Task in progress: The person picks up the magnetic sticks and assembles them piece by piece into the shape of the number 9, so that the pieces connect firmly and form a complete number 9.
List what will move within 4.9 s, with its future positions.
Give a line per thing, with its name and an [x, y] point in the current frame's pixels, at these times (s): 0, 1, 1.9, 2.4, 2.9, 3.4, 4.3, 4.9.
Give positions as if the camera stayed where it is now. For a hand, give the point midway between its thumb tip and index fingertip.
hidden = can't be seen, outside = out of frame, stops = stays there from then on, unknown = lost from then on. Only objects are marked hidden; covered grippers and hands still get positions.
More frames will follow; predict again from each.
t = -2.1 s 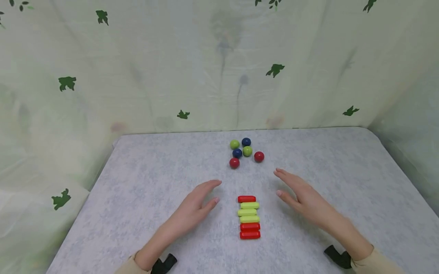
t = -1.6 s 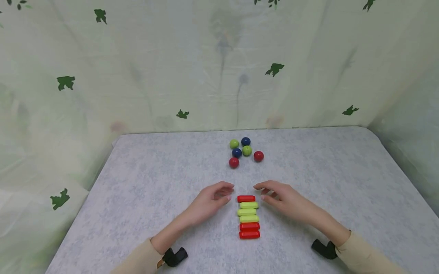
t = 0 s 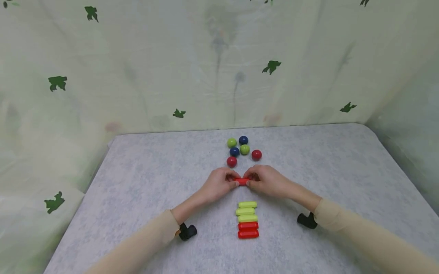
red magnetic stick: [242, 182] [240, 168] stops
red magnetic ball: [257, 155] [257, 155] [257, 154] [257, 156] [254, 166] stops
left hand: [233, 181] [230, 167] [231, 167] [231, 167] [231, 167] [231, 167] [227, 156] [222, 160]
right hand: [238, 183] [236, 169] [249, 152] [250, 157] [247, 167] stops

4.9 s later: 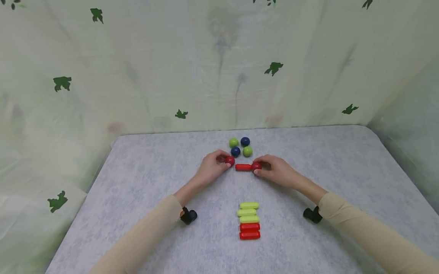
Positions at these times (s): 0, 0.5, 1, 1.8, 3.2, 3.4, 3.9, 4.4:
yellow-green magnetic stick: [249, 205] [249, 205] [249, 205] [249, 205] [244, 196] [242, 192] [228, 183] [229, 181]
left hand: [224, 161] [224, 166] [224, 167] [233, 184] [239, 197] [236, 194] [223, 182] [223, 179]

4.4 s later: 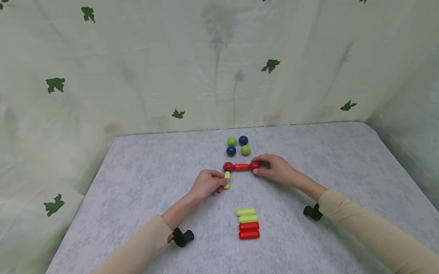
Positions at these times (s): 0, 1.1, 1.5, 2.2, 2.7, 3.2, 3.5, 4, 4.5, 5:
blue magnetic ball: [231, 151] [231, 151] [231, 151] [231, 151] [229, 151] [220, 158] [219, 168] [223, 186] [225, 194] [225, 193]
left hand: [221, 179] [219, 176] [218, 161] [225, 150] [223, 150] [214, 158] [213, 168] [216, 187] [219, 194] [219, 193]

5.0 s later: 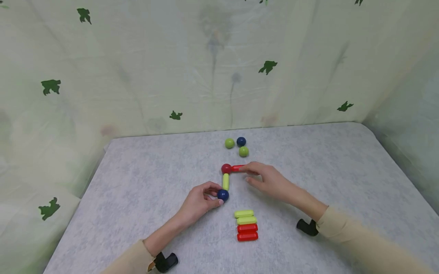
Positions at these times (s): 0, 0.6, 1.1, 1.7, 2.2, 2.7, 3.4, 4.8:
right hand: [236, 176] [224, 183] [221, 183] [219, 184] [219, 184] [219, 182] [219, 180] [241, 164]

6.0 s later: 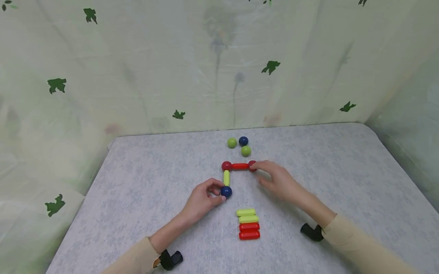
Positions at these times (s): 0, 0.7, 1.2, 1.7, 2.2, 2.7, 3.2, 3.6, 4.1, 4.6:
yellow-green magnetic stick: [246, 212] [246, 212] [244, 214] [244, 201] [241, 193] stops
yellow-green magnetic stick: [249, 219] [249, 219] [249, 219] [249, 219] [249, 219] [249, 219] [249, 219] [249, 219] [246, 223] [250, 209]
right hand: [247, 175] [238, 210] [234, 214] [234, 202] [232, 194] [231, 191] [232, 189] [238, 201] [239, 222] [242, 211]

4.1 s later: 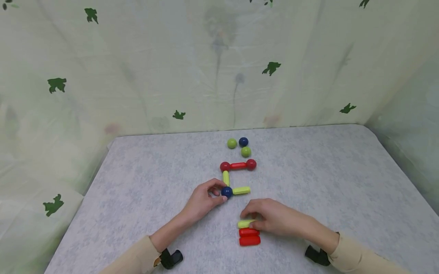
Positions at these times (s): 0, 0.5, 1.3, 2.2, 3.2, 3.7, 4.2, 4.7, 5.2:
yellow-green magnetic stick: [246, 224] [250, 210] [255, 177] stops
green magnetic ball: [246, 152] [246, 152] [246, 152] [246, 152] [246, 152] [249, 149] [254, 163] [260, 187] [257, 191]
right hand: [239, 222] [242, 212] [249, 177] [248, 176] [238, 150] [240, 150] [246, 163] [251, 189] [248, 192]

